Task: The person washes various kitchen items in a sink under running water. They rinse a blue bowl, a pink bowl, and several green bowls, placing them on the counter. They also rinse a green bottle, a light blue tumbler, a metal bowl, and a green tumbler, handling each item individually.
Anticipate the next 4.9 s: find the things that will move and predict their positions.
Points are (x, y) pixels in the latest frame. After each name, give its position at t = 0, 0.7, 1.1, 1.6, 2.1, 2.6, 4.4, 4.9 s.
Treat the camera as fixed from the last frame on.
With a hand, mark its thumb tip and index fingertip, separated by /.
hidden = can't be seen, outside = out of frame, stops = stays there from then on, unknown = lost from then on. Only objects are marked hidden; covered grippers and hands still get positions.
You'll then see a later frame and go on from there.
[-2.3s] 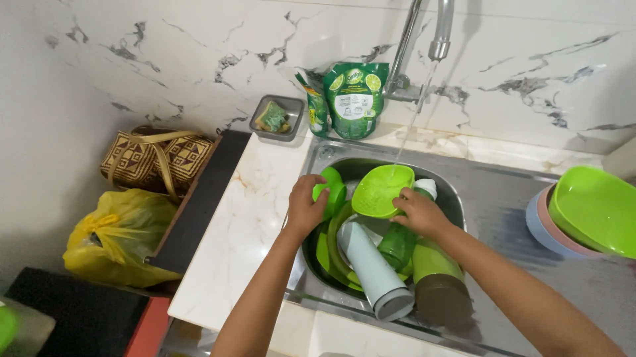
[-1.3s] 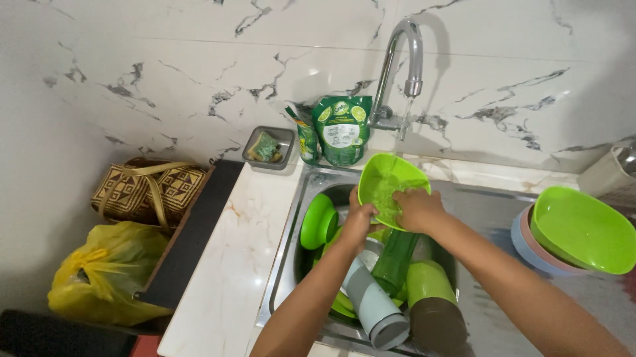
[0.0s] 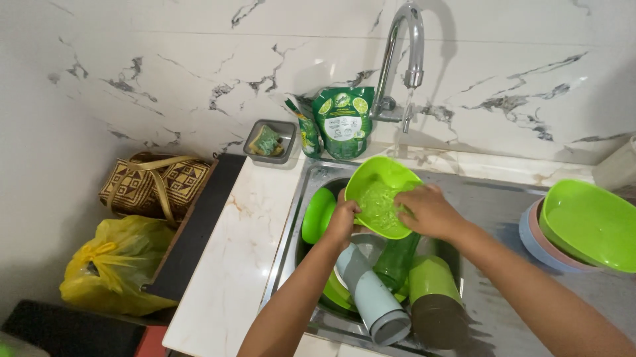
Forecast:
lime green squarish bowl: (383, 196) (410, 193) (417, 201) (421, 192) (422, 180) (464, 187) (611, 217) (611, 217)
round bright green bowl: (318, 215) (318, 215) (318, 215) (318, 215) (318, 215) (318, 215) (363, 190) (408, 162)
left hand: (357, 207)/(352, 187) (376, 202)/(370, 185) (387, 199)/(384, 196) (389, 179)/(386, 190) (414, 198)/(407, 200) (411, 192)/(407, 185) (357, 169)/(354, 157) (402, 149)/(395, 136)
right hand: (403, 218)/(395, 204) (433, 189)/(444, 180) (436, 192)/(447, 176) (444, 192)/(455, 161) (443, 201)/(454, 165) (476, 212)/(492, 183) (597, 181)/(625, 158) (384, 193)/(421, 151)

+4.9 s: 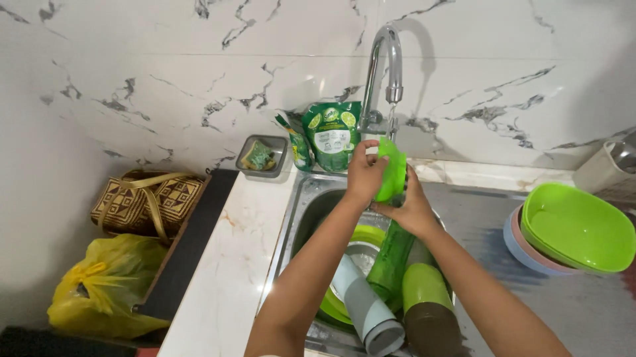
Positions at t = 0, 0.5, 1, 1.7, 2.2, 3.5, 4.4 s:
round bright green bowl: (391, 171) (394, 167) (391, 166) (385, 177) (369, 165) (378, 178) (383, 194)
left hand: (385, 158)/(378, 145) (404, 198)/(398, 185) (364, 164)/(359, 163) (349, 161)/(348, 165) (330, 165)/(336, 166) (348, 172)/(350, 177) (343, 183)/(349, 186)
right hand: (368, 202)/(403, 159) (419, 181)/(407, 174) (425, 174)/(402, 169) (370, 209)/(367, 190) (391, 162)/(413, 149) (400, 182)/(407, 148) (381, 212)/(388, 209)

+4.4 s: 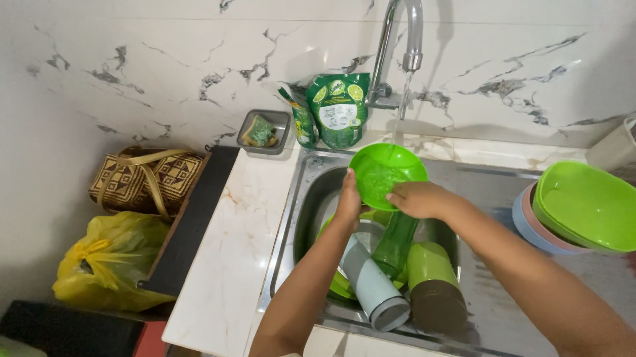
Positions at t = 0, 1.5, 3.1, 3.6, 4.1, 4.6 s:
round bright green bowl: (389, 176) (399, 175) (590, 194) (598, 198) stops
translucent green bottle: (396, 243) (396, 243) (396, 243) (400, 214) (383, 210) (380, 199)
white bottle lid: (417, 191) (417, 191) (417, 191) (407, 189) (386, 162) (390, 139)
left hand: (349, 165)/(354, 167) (373, 183)/(373, 184) (388, 169)/(386, 159) (411, 237)/(387, 205) (392, 206)/(368, 193) (391, 206)/(369, 176)
right hand: (388, 194)/(394, 192) (424, 169)/(428, 149) (570, 182)/(588, 159) (421, 217)/(421, 204) (417, 200)/(417, 196) (388, 158)/(397, 157)

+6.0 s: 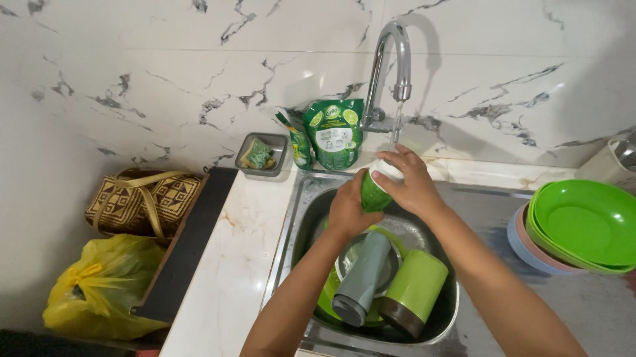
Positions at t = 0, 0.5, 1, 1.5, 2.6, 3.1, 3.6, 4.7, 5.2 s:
translucent green bottle: (374, 194) (379, 190) (362, 226) (369, 207) (364, 226) (384, 179) (361, 224) (361, 233) (362, 208)
white bottle lid: (389, 170) (395, 168) (388, 175) (377, 153) (387, 176) (399, 163) (397, 177) (390, 173) (399, 165)
left hand: (381, 216)/(365, 169) (388, 213)/(371, 166) (376, 200)/(375, 177) (393, 195)/(366, 167) (376, 207)/(380, 179) (395, 200)/(379, 154) (369, 198)/(384, 189) (363, 195)/(374, 192) (388, 200)/(376, 170)
right hand: (374, 176)/(379, 157) (382, 176)/(387, 157) (381, 184)/(375, 164) (364, 170)/(381, 148) (394, 199)/(371, 165) (385, 159)/(395, 144) (407, 203)/(379, 170) (413, 170)/(369, 145) (387, 173)/(378, 146)

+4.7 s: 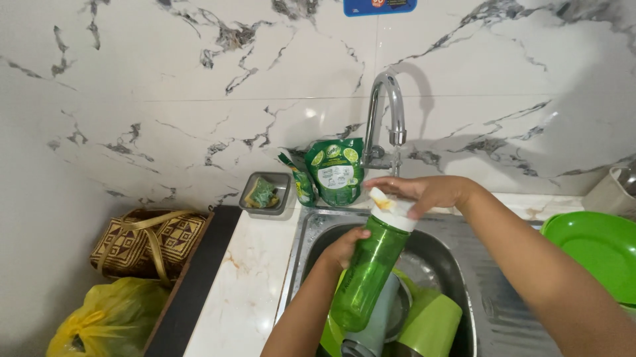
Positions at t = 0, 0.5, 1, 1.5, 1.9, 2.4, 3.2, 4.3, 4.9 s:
translucent green bottle: (368, 272) (367, 246) (362, 257) (362, 266) (364, 250) (376, 230) (377, 225) (383, 245) (394, 235)
white bottle lid: (394, 209) (401, 202) (397, 207) (398, 203) (389, 184) (417, 192) (414, 209) (428, 219) (432, 246)
left hand: (368, 231)/(380, 227) (393, 237)/(379, 206) (376, 232)/(376, 209) (364, 233)/(376, 228) (376, 239)/(371, 206) (385, 234)/(370, 194) (380, 198)/(352, 185) (363, 196)/(346, 198) (395, 184)/(382, 193)
right hand: (414, 208)/(371, 183) (390, 210)/(380, 183) (379, 188)/(370, 174) (410, 237)/(379, 206) (387, 176)/(377, 176) (440, 173)/(406, 171) (422, 191)/(412, 197) (442, 196)/(421, 194) (439, 232)/(417, 210)

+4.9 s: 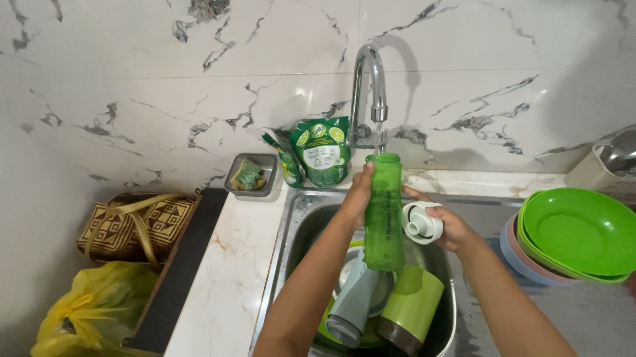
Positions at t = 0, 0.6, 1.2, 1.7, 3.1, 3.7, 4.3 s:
translucent green bottle: (384, 212) (366, 206) (368, 205) (371, 211) (363, 239) (342, 255) (368, 244)
white bottle lid: (421, 222) (419, 210) (420, 209) (415, 216) (417, 206) (365, 192) (408, 203)
left hand: (383, 161)/(372, 171) (387, 213)/(363, 174) (385, 205)/(351, 173) (385, 197)/(352, 170) (352, 209)/(378, 219) (323, 230)/(351, 233) (345, 205)/(363, 215)
right hand: (428, 208)/(407, 187) (423, 198)/(409, 182) (422, 193)/(412, 182) (413, 198)/(407, 190) (428, 180)/(406, 186) (372, 171)/(358, 183) (402, 193)/(403, 183)

